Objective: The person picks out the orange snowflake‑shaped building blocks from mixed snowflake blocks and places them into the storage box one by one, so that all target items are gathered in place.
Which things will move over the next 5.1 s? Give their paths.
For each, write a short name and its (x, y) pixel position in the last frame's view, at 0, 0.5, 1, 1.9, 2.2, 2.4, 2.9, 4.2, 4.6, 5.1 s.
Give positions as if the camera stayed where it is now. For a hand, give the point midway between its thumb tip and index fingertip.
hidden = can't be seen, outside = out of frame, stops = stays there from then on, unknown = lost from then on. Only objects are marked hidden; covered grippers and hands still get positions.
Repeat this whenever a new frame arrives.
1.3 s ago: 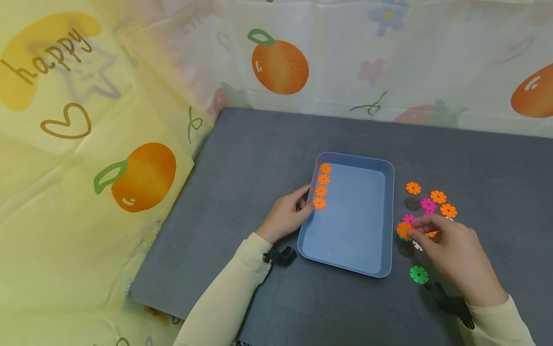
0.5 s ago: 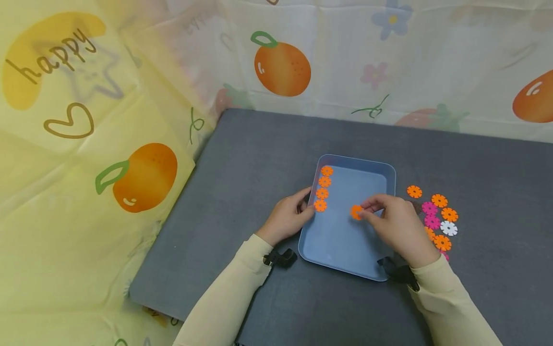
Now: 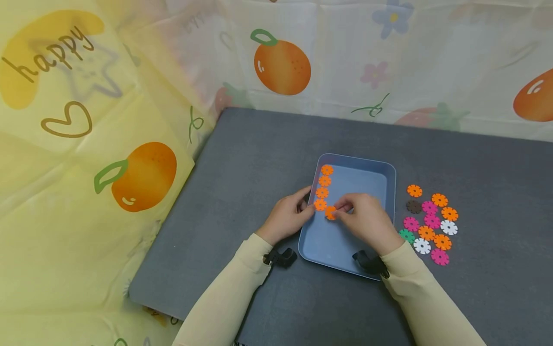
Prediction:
orange snowflake block: (331, 213) (321, 219) stops
right hand: (330, 211) (320, 218) (319, 220) (321, 213) (328, 212) (339, 212) (378, 213) (424, 237) (423, 237) (420, 226)

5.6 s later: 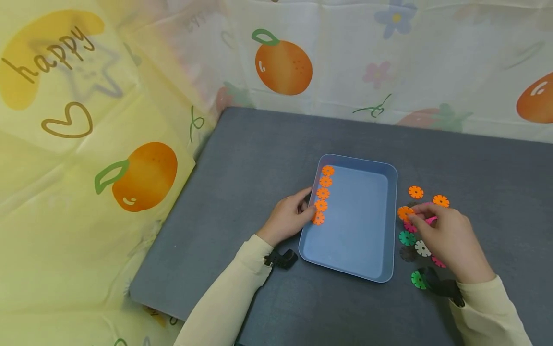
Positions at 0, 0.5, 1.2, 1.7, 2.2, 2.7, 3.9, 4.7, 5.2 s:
orange snowflake block: (405, 213) (380, 204) (342, 214) (321, 226) (316, 231) stops
right hand: (403, 215) (377, 205) (339, 214) (320, 224) (319, 230) (320, 232) (355, 195) (411, 186) (410, 190)

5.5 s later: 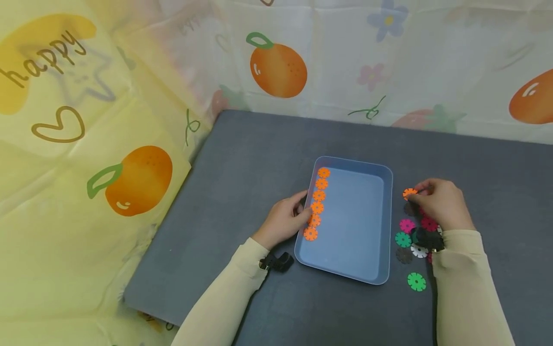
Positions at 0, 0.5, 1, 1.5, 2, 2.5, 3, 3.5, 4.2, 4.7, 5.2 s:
orange snowflake block: (410, 193) (408, 194) (385, 193) (350, 209) (320, 233) (311, 248) stops
right hand: (406, 194) (407, 192) (385, 191) (349, 206) (321, 228) (311, 240) (310, 243) (311, 245) (322, 233) (374, 210) (424, 200)

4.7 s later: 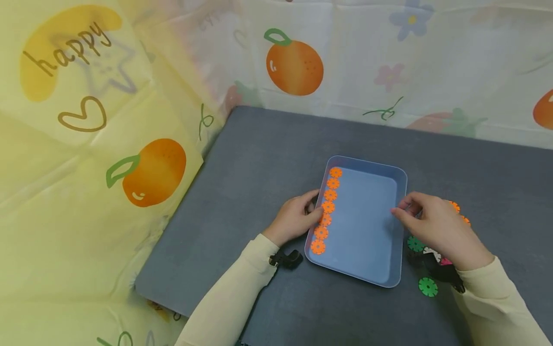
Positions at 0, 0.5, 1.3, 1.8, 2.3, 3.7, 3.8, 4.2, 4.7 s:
orange snowflake block: (453, 207) (452, 207) (451, 208) (448, 202) (429, 188) (354, 171) (353, 172) (349, 174) (348, 174)
right hand: (387, 212) (439, 204) (448, 210) (448, 205) (426, 187) (352, 170) (350, 172) stops

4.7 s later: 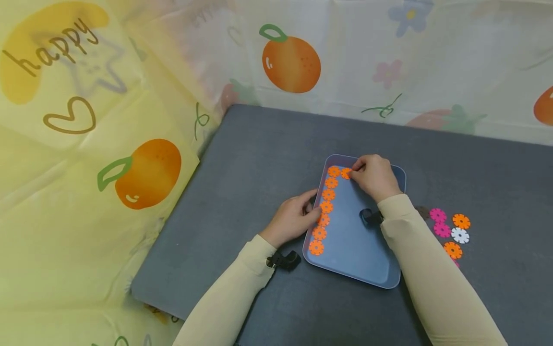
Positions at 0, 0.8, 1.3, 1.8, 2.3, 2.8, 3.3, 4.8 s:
orange snowflake block: (461, 221) (461, 221) (461, 221) (461, 221) (460, 221) (460, 219) (449, 214) (383, 170)
right hand: (345, 173) (350, 173) (383, 180) (431, 196) (458, 215) (456, 221) (446, 212) (382, 168)

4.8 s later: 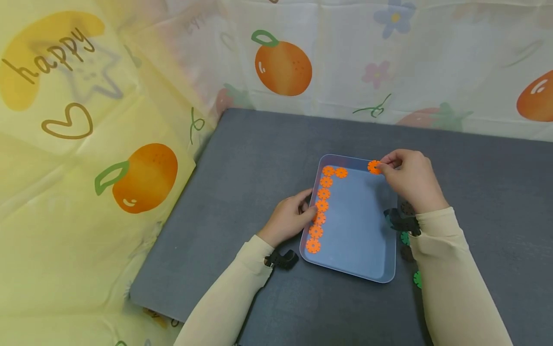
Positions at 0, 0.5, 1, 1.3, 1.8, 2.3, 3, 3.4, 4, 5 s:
orange snowflake block: (375, 167) (351, 169) (341, 177) (340, 182) stops
right hand: (374, 166) (353, 170) (343, 177) (344, 184) (346, 184) (341, 185) (352, 182) (370, 181) (418, 215) (437, 243)

